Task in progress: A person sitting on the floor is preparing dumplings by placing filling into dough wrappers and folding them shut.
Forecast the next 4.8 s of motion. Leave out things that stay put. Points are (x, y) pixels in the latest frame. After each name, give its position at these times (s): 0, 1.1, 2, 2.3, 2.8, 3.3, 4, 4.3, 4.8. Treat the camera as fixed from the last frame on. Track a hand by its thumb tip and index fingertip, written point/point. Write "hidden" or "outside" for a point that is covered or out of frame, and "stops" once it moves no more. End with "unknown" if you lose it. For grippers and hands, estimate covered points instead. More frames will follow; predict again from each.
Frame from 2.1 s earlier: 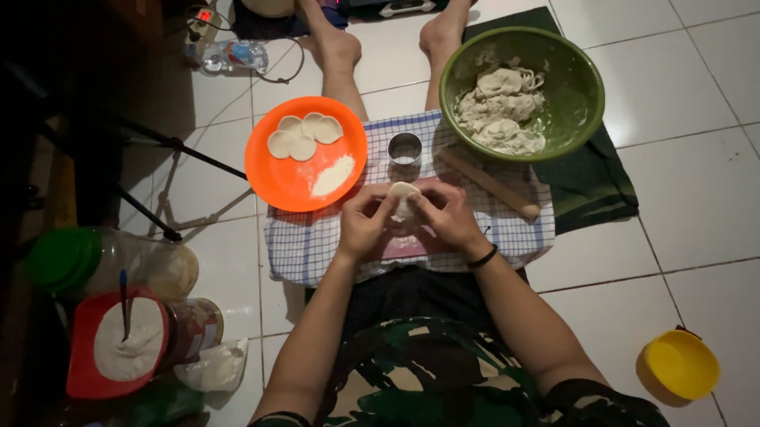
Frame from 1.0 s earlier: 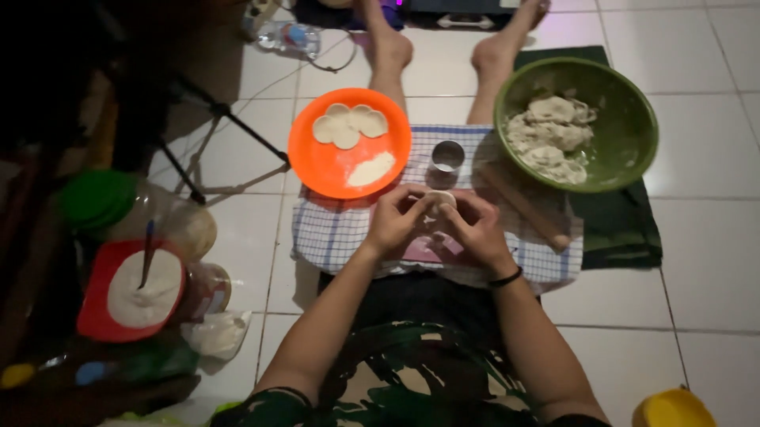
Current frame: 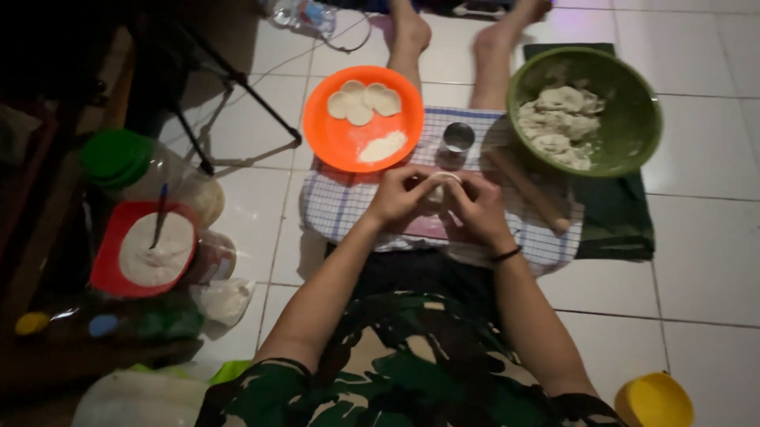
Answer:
left hand: (441, 179)/(438, 175) (446, 178)/(443, 175) (447, 181)/(447, 169) (443, 194)/(446, 165) (447, 180)/(446, 171) (442, 176)/(443, 166) (446, 183)/(444, 174) (441, 181)/(439, 178) (442, 177)/(444, 173)
right hand: (445, 182)/(446, 180) (439, 192)/(441, 176) (449, 177)/(451, 171) (459, 175)/(458, 170) (454, 182)/(452, 171) (449, 186)/(452, 176) (450, 185)/(452, 173) (452, 185)/(454, 179) (444, 188)/(446, 177)

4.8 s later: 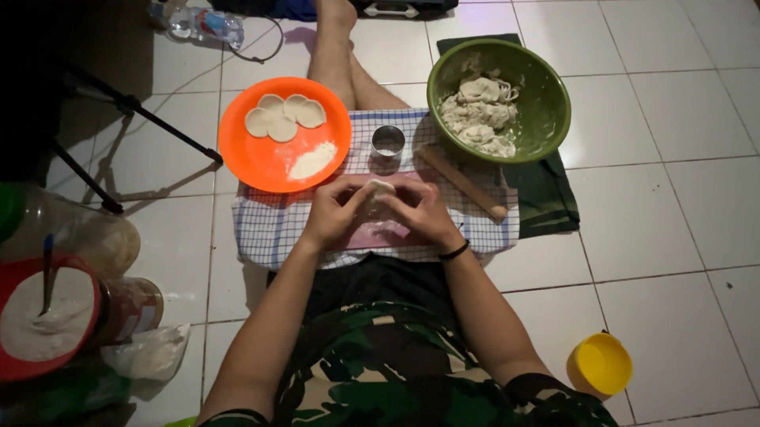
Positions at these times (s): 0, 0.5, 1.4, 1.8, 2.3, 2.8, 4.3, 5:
small piece of white dough: (379, 192) (378, 189) (378, 194) (377, 189) (377, 186) (356, 198) (367, 197) (371, 200)
left hand: (374, 187)/(376, 183) (363, 182)/(364, 184) (380, 198)/(378, 182) (381, 193)/(381, 181) (377, 194)/(372, 190) (369, 209)/(371, 199) (362, 193)/(363, 191) (363, 198)/(369, 196)
right hand: (377, 199)/(377, 188) (381, 198)/(380, 181) (383, 191)/(383, 183) (384, 193)/(386, 179) (381, 189)/(381, 183) (337, 171)/(332, 164) (368, 189)/(369, 186) (379, 201)/(375, 196)

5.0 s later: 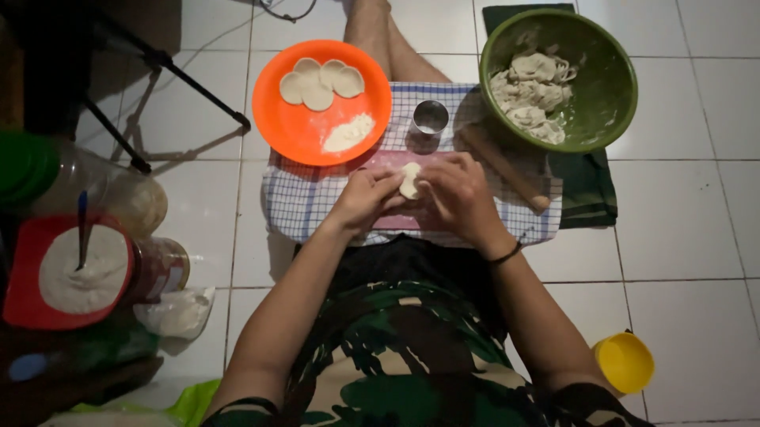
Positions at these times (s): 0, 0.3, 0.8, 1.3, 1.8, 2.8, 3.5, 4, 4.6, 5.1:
small piece of white dough: (410, 180) (406, 179) (410, 185) (433, 167) (418, 176) (419, 190) stops
wooden rolling pin: (506, 167) (506, 167) (506, 167) (506, 167) (506, 167) (506, 167) (494, 159) (420, 202) (415, 174) (415, 194)
left hand: (399, 177)/(405, 176) (397, 175)/(402, 177) (402, 176)/(406, 181) (409, 175)/(403, 153) (408, 167)/(409, 157) (407, 178)/(409, 172) (408, 177)/(410, 168) (410, 205)/(409, 201) (410, 158)/(402, 160) (404, 183)/(399, 177)
right hand: (420, 182)/(417, 177) (413, 197)/(407, 174) (422, 191)/(416, 189) (438, 165)/(435, 156) (429, 197)/(413, 191) (425, 226)/(421, 200) (506, 196)/(509, 167) (432, 209)/(424, 197) (433, 180)/(429, 173) (436, 198)/(427, 187)

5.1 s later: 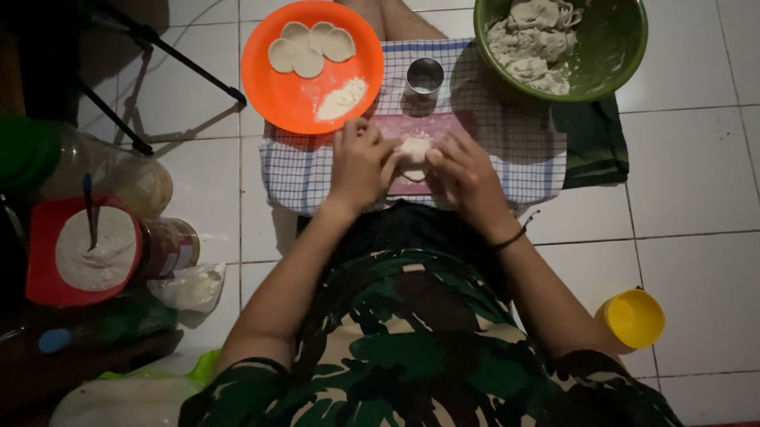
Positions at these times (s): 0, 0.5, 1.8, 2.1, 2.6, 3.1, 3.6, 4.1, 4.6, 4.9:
small piece of white dough: (414, 158) (414, 158) (424, 171) (420, 162) stops
wooden rolling pin: (414, 165) (416, 181) (485, 138) (482, 138) (419, 169) (416, 142) (416, 143) (420, 174) (428, 163) (426, 152)
left hand: (402, 154)/(397, 148) (409, 175)/(396, 182) (417, 166)/(425, 154) (414, 152)/(410, 139) (406, 178)/(409, 168) (398, 144)/(406, 138) (403, 144)/(400, 138) (408, 177)/(406, 178) (412, 169)/(411, 172) (408, 153)/(411, 152)
right hand: (436, 168)/(426, 157) (446, 185)/(426, 179) (491, 155)/(495, 140) (491, 158)/(492, 140) (441, 178)/(425, 164) (436, 158)/(432, 141) (435, 155)/(428, 133) (442, 192)/(427, 175) (452, 179)/(440, 160) (454, 165)/(437, 141)

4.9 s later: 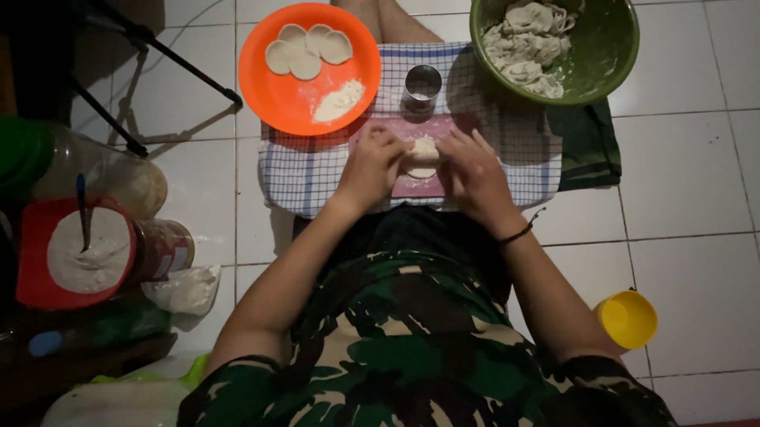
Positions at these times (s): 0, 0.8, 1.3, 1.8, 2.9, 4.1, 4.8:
wooden rolling pin: (424, 154) (422, 161) (424, 179) (468, 130) (468, 119) (471, 105) (471, 103)
left hand: (406, 155)/(409, 154) (405, 157)/(400, 156) (413, 182)/(406, 180) (391, 156)/(389, 132) (405, 153)/(400, 129) (427, 153)/(426, 149) (409, 133)/(405, 116)
right hand: (452, 167)/(435, 144) (444, 168)/(435, 140) (450, 197)/(440, 178) (481, 155)/(479, 122) (477, 137)/(476, 112) stops

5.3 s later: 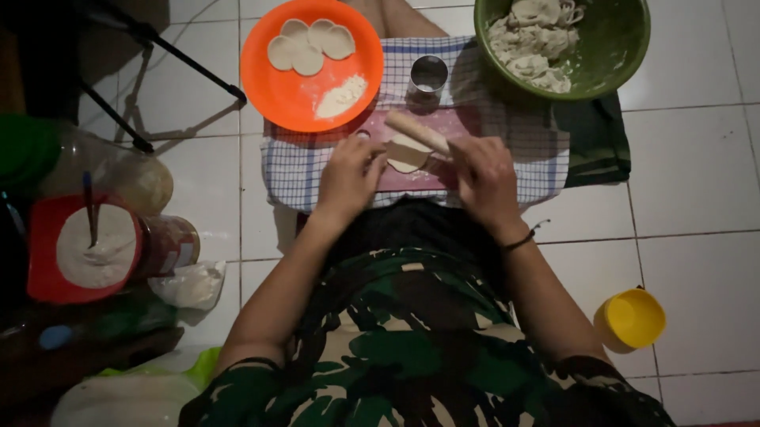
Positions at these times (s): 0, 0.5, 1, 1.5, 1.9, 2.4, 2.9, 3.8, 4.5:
small piece of white dough: (407, 154) (407, 154) (407, 154) (407, 154) (407, 154) (407, 154) (415, 150) (423, 147) (415, 142)
wooden rolling pin: (437, 142) (412, 157) (416, 135) (413, 141) (411, 158) (452, 144) (474, 125) (476, 124) (421, 145)
left hand: (386, 161)/(386, 153) (395, 158)/(394, 146) (400, 126)/(391, 127) (401, 139)/(392, 139) (401, 161)/(396, 155) (380, 125)/(381, 115) (409, 151)/(400, 135) (416, 138)/(411, 116) (404, 152)/(404, 143)
right hand: (453, 160)/(446, 142) (431, 169)/(428, 164) (436, 136)/(441, 139) (436, 143)/(432, 135) (436, 166)/(427, 158) (467, 153)/(459, 144) (472, 138)/(481, 118) (474, 138)/(484, 117) (445, 145)/(436, 130)

